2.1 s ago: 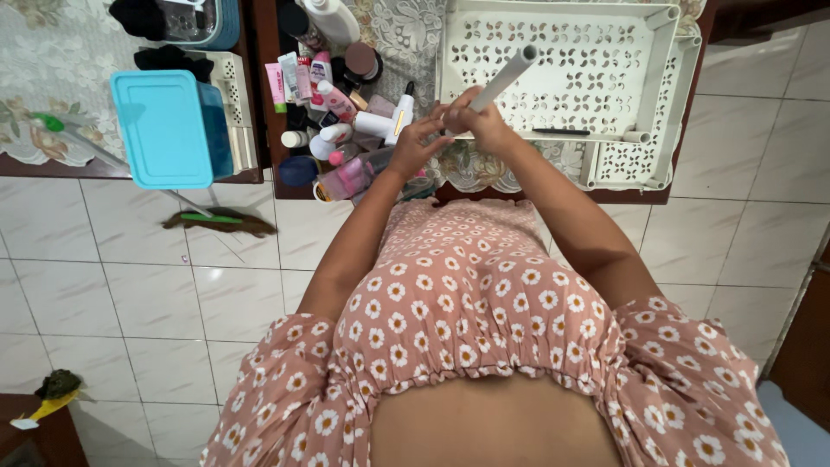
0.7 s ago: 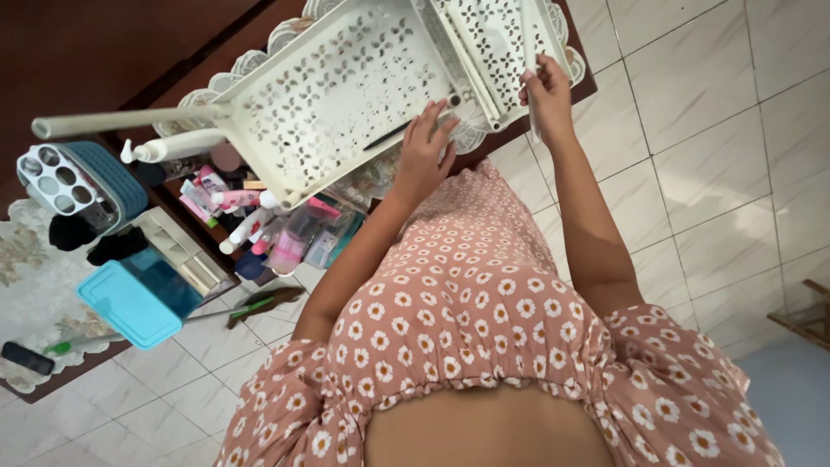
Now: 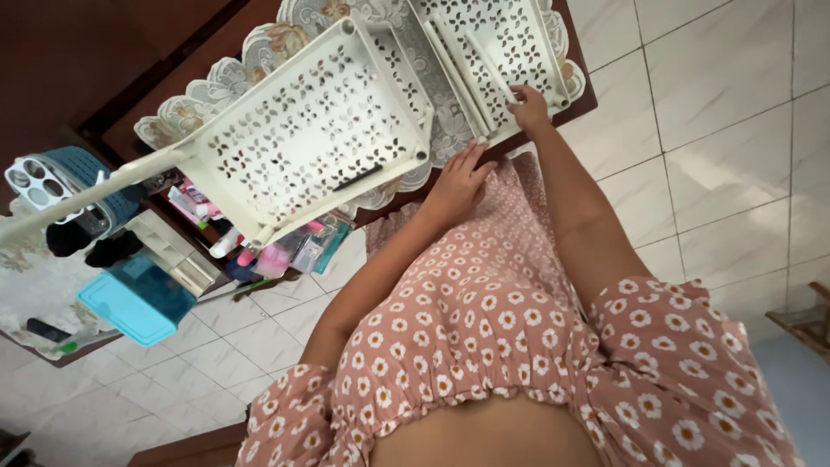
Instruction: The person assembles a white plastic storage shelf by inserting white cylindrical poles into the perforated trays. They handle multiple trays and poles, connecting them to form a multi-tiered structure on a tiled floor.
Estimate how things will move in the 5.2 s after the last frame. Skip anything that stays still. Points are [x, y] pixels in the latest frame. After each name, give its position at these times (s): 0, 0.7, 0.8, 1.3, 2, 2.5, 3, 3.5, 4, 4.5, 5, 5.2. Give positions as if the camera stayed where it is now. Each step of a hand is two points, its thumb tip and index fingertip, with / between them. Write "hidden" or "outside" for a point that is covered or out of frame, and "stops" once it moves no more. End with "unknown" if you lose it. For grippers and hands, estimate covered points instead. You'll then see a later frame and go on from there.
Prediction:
white plastic pole: [492, 67] [477, 58] [475, 60] [474, 77] hidden hidden hidden hidden hidden hidden hidden hidden
white plastic pole: [84, 197] [84, 197] [84, 197] [84, 197] [84, 197] [84, 197] [75, 172] [122, 149] [98, 165] [113, 150] [58, 178] [61, 176]
left hand: [482, 183]/[491, 163] [492, 177]/[497, 157] [492, 176]/[497, 155] [471, 195]/[478, 175] [251, 231]/[241, 224] [222, 158]/[185, 149] [190, 136]/[177, 121] [195, 141]/[184, 131] [204, 144]/[180, 131] [203, 141]/[177, 127] [172, 146]/[163, 128] [183, 145]/[150, 129]
right hand: [504, 103]/[506, 82] [491, 92]/[492, 74] [491, 90]/[491, 74] [494, 76]/[496, 70] [299, 188]/[303, 183] [191, 178]/[168, 149] [131, 155]/[135, 144] [150, 129]/[178, 142] [137, 149]/[158, 151] [144, 133]/[167, 142] [117, 159]/[129, 159] [119, 151]/[131, 155]

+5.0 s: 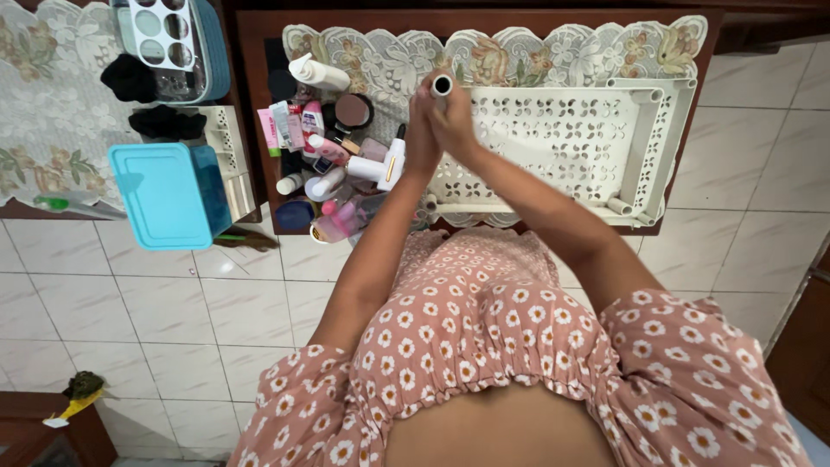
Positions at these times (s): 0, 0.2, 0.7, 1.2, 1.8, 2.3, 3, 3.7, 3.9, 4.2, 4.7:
white plastic pole: [441, 90] [441, 89] [436, 81] [442, 86] [433, 77] [450, 64] [518, 136] [519, 167] [511, 173] [502, 147] [348, 198]
black cosmetic pencil: [551, 200] [551, 200] [551, 200] [551, 200] [551, 200] [551, 200] [551, 200] [551, 200] [544, 181] [534, 172] [440, 165]
left hand: [434, 104]/[434, 85] [445, 109]/[431, 81] [430, 115]/[426, 90] [439, 109]/[424, 80] [430, 109]/[423, 84] [429, 112]/[421, 82] [429, 115]/[429, 81] [409, 130]/[393, 111] [394, 158]/[377, 138] [380, 190]/[365, 175] [384, 210]/[386, 202]
right hand: [421, 93]/[425, 97] [427, 87]/[427, 95] [420, 101]/[432, 100] [417, 73]/[425, 98] [412, 90]/[425, 81] [434, 94]/[434, 81] [545, 167]/[535, 168] [554, 186]/[550, 177] [555, 184]/[553, 172] [535, 185]/[536, 171] [391, 220]/[391, 204]

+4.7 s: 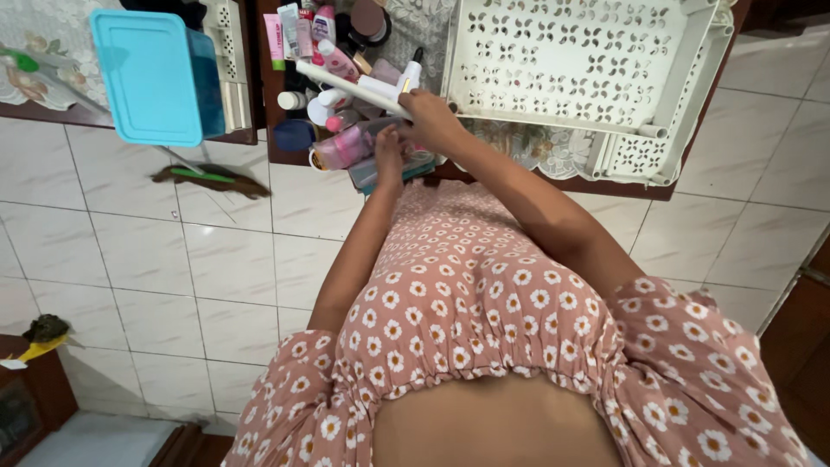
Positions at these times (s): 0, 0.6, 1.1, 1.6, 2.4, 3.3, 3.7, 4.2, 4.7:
white plastic pole: [355, 90] [398, 24] [594, 66] [586, 77] [567, 97] [578, 97] [578, 97] [578, 97] hidden
black cosmetic pencil: [455, 43] [335, 7] stops
white perforated plastic tray: [568, 54] [568, 54] [568, 54] [568, 54] [568, 54] [464, 30] [456, 24] outside outside
white perforated shelf base with four poles: hidden hidden hidden hidden hidden hidden hidden [465, 77] [497, 79]
left hand: [391, 132]/[393, 126] [371, 91]/[354, 62] [487, 115]/[492, 96] [533, 122]/[543, 103] [537, 119]/[553, 103] [534, 125]/[540, 108] [539, 119]/[544, 113] [527, 80]/[525, 76] [526, 56]/[517, 44]
right hand: [400, 128]/[401, 109] [403, 87]/[406, 97] [579, 103]/[566, 85] [569, 117]/[576, 112] [562, 123]/[572, 108] [544, 124]/[545, 104] [533, 123]/[535, 106] [517, 93]/[514, 76] [525, 75]/[519, 60]

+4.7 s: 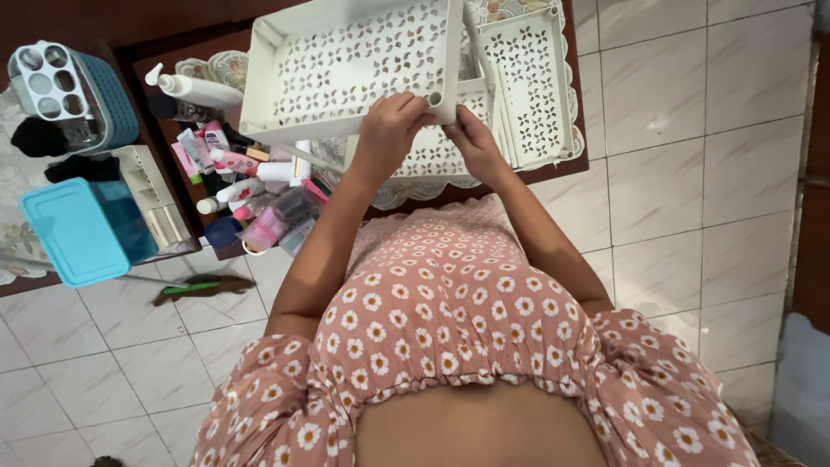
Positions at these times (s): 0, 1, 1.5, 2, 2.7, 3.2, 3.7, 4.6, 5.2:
white perforated plastic tray: [355, 65] [372, 60] [367, 62] [368, 60] [386, 54] [395, 47] [387, 38] [401, 49] [367, 70]
white perforated shelf base with four poles: [421, 140] [429, 166] [429, 167] [431, 168] [462, 172] [471, 166] [473, 153] [483, 139] [486, 138]
left hand: [434, 119]/[423, 112] [444, 103]/[426, 106] [437, 93]/[422, 103] [434, 85]/[419, 104] [429, 82]/[409, 107] [426, 64]/[411, 94] [415, 72]/[392, 101] [378, 108]/[362, 130] [432, 40]/[403, 54]
right hand: [447, 127]/[439, 116] [432, 144]/[426, 142] [420, 140]/[420, 138] [419, 138]/[414, 136] [416, 156]/[419, 160] [415, 154]/[417, 167] [401, 166]/[404, 165] [488, 54]/[483, 57] [432, 109]/[441, 111]

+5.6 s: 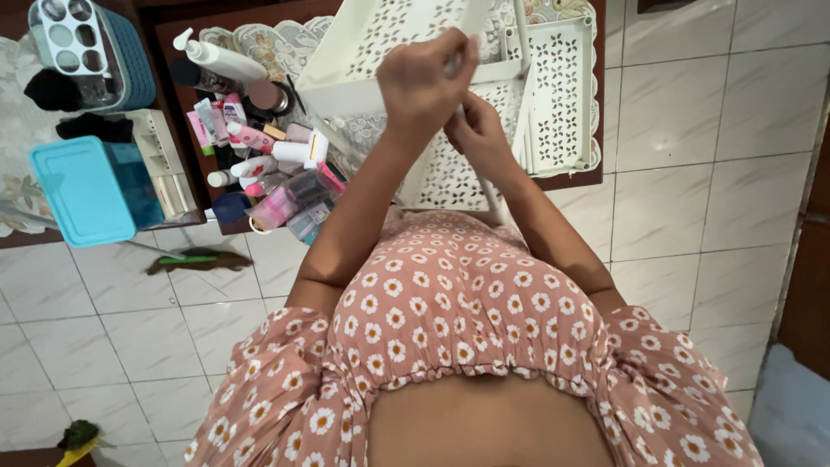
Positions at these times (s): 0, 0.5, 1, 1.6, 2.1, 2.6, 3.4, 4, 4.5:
white perforated plastic tray: [399, 39] [400, 41] [369, 43] [396, 13] [428, 13] [459, 10] [429, 13] [416, 26] [422, 21]
white perforated shelf base with four poles: [467, 145] [464, 152] [458, 150] [477, 132] [516, 135] [484, 143] [512, 158] [501, 177] [499, 177]
left hand: [471, 36]/[457, 50] [468, 29]/[453, 60] [430, 10]/[416, 45] [426, 25]/[399, 65] [423, 56]/[388, 78] [347, 25]/[325, 53] [461, 28]/[446, 24] [481, 10]/[453, 34] [470, 15]/[443, 45]
right hand: [446, 110]/[439, 108] [448, 112]/[433, 112] [443, 123]/[440, 142] [513, 48]/[518, 34] outside [592, 15]/[584, 12] [503, 76]/[507, 79] [466, 95]/[458, 107] [456, 86]/[450, 105]

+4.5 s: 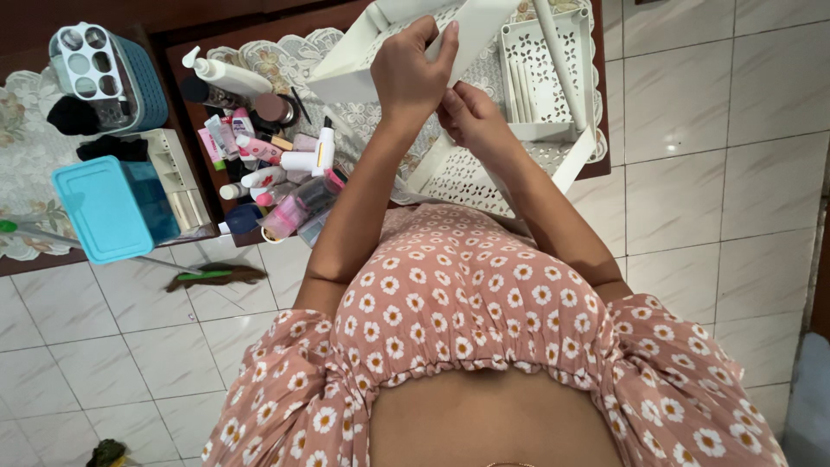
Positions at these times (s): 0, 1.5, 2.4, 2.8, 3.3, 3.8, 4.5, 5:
white perforated plastic tray: [409, 32] [448, 22] [445, 24] [435, 25] [433, 31] [435, 29] [424, 15] [425, 10]
white perforated shelf base with four poles: [495, 175] [506, 174] [511, 182] [505, 165] [515, 179] [523, 179] [513, 151] [498, 126]
left hand: [453, 23]/[430, 53] [477, 37]/[445, 65] [471, 25]/[441, 59] [474, 33]/[444, 68] [462, 21]/[434, 61] [453, 14]/[423, 51] [410, 28]/[386, 68] [384, 25]/[360, 52]
right hand: [446, 91]/[443, 109] [446, 118]/[461, 124] [439, 113]/[442, 127] [441, 116]/[443, 118] [442, 104]/[450, 126] [422, 121]/[424, 135] [551, 2]/outside [506, 18]/[496, 32]

